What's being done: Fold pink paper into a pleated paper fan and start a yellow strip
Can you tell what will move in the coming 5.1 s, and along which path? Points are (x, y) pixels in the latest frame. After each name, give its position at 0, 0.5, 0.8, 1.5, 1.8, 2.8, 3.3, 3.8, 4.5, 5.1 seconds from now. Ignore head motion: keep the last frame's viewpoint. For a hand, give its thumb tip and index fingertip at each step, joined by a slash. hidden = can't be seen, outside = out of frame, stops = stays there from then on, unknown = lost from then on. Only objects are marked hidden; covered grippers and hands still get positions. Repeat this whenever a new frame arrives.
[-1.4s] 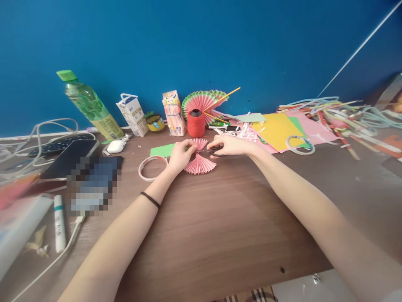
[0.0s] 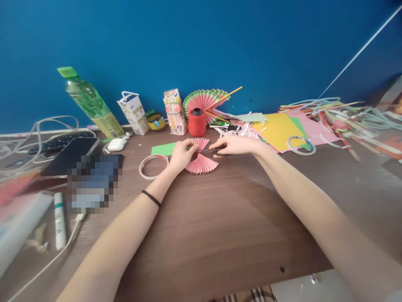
black-handled scissors: (213, 150) (214, 150) (214, 150) (214, 150) (215, 150) (218, 151) (236, 142) (243, 144) stops
left hand: (197, 145)/(196, 150) (197, 145)/(197, 150) (197, 145)/(197, 151) (196, 145)/(196, 150) (197, 146)/(196, 150) (196, 145)/(196, 150) (188, 140)/(189, 142) (196, 137)/(196, 140) (206, 140)/(205, 147) (177, 134)/(179, 135)
right hand: (217, 156)/(207, 154) (217, 156)/(208, 153) (218, 156)/(208, 153) (217, 155)/(208, 153) (219, 155)/(209, 153) (220, 156)/(211, 153) (232, 149)/(230, 144) (218, 139)/(216, 141) (210, 141)/(213, 149) (255, 124)/(258, 129)

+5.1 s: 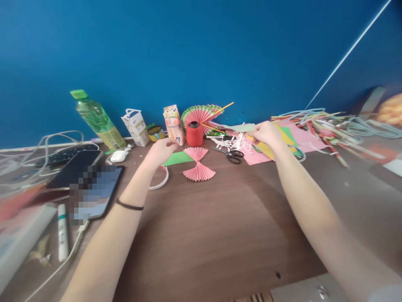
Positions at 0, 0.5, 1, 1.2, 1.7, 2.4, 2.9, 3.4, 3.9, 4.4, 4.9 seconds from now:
roll of white double-sided tape: (157, 177) (157, 177) (157, 177) (157, 177) (156, 176) (162, 161) (187, 149) (190, 151) stops
left hand: (177, 146)/(179, 147) (177, 154)/(179, 153) (173, 157)/(173, 160) (171, 163)/(172, 161) (168, 159)/(166, 161) (178, 154)/(176, 162) (196, 147)/(194, 156) (199, 156)/(204, 149) (189, 153)/(201, 152) (191, 154)/(203, 148) (190, 155)/(201, 151)
right hand: (249, 135)/(251, 139) (232, 135)/(228, 140) (201, 160)/(203, 162) (195, 165)/(201, 161) (203, 163)/(205, 158) (201, 155)/(206, 153) (200, 149)/(192, 139) (200, 144)/(196, 142) (201, 142)/(204, 144) stops

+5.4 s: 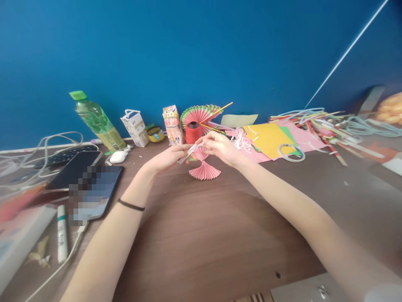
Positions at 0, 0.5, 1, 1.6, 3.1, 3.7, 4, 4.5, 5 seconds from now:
pink pleated paper fan: (203, 163) (203, 163) (203, 164) (203, 163) (202, 160) (185, 149) (189, 151) (195, 157) (196, 156)
roll of white double-sided tape: (190, 152) (189, 151) (188, 151) (183, 155) hidden (168, 158) stops
left hand: (189, 156)/(201, 152) (190, 153)/(193, 153) (190, 150)/(202, 143) (194, 151)/(200, 150) unknown
right hand: (202, 140)/(203, 143) (204, 139)/(211, 143) (205, 138)/(215, 143) (196, 145)/(205, 146) (204, 159)/(203, 144) (201, 143)/(211, 136) (201, 140)/(213, 137) (201, 144)/(208, 136) (203, 143)/(209, 136)

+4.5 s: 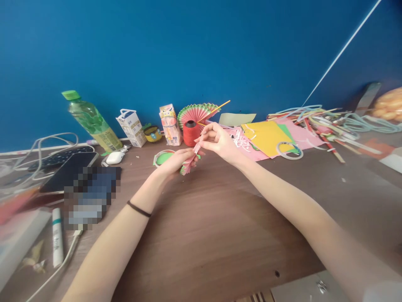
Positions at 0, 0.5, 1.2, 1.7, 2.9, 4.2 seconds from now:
pink pleated paper fan: (192, 157) (194, 155) (194, 155) (195, 149) stops
left hand: (199, 152)/(202, 156) (196, 151)/(198, 154) (202, 147)/(199, 158) (201, 151)/(200, 150) (198, 147)/(194, 144) (199, 143)/(196, 142)
right hand: (198, 144)/(205, 136) (200, 143)/(206, 135) (201, 142)/(206, 136) (202, 140)/(206, 131) (193, 150)/(193, 132) (195, 144)/(198, 144)

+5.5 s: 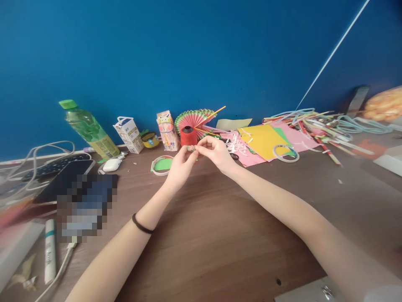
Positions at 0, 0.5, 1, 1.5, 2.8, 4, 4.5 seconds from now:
pink pleated paper fan: (193, 153) (193, 154) (195, 155) (194, 156) (196, 152) (198, 154) (200, 157)
left hand: (199, 151)/(197, 152) (193, 146)/(194, 152) (196, 146)/(194, 149) (191, 146)/(193, 151) (190, 145)/(193, 151) (191, 145)/(189, 150) (189, 144)/(188, 149)
right hand: (193, 147)/(198, 149) (189, 150)/(198, 147) (190, 150)/(198, 147) (190, 150)/(198, 149) (192, 148)/(198, 147) (196, 155)/(199, 152) (194, 156)/(196, 152)

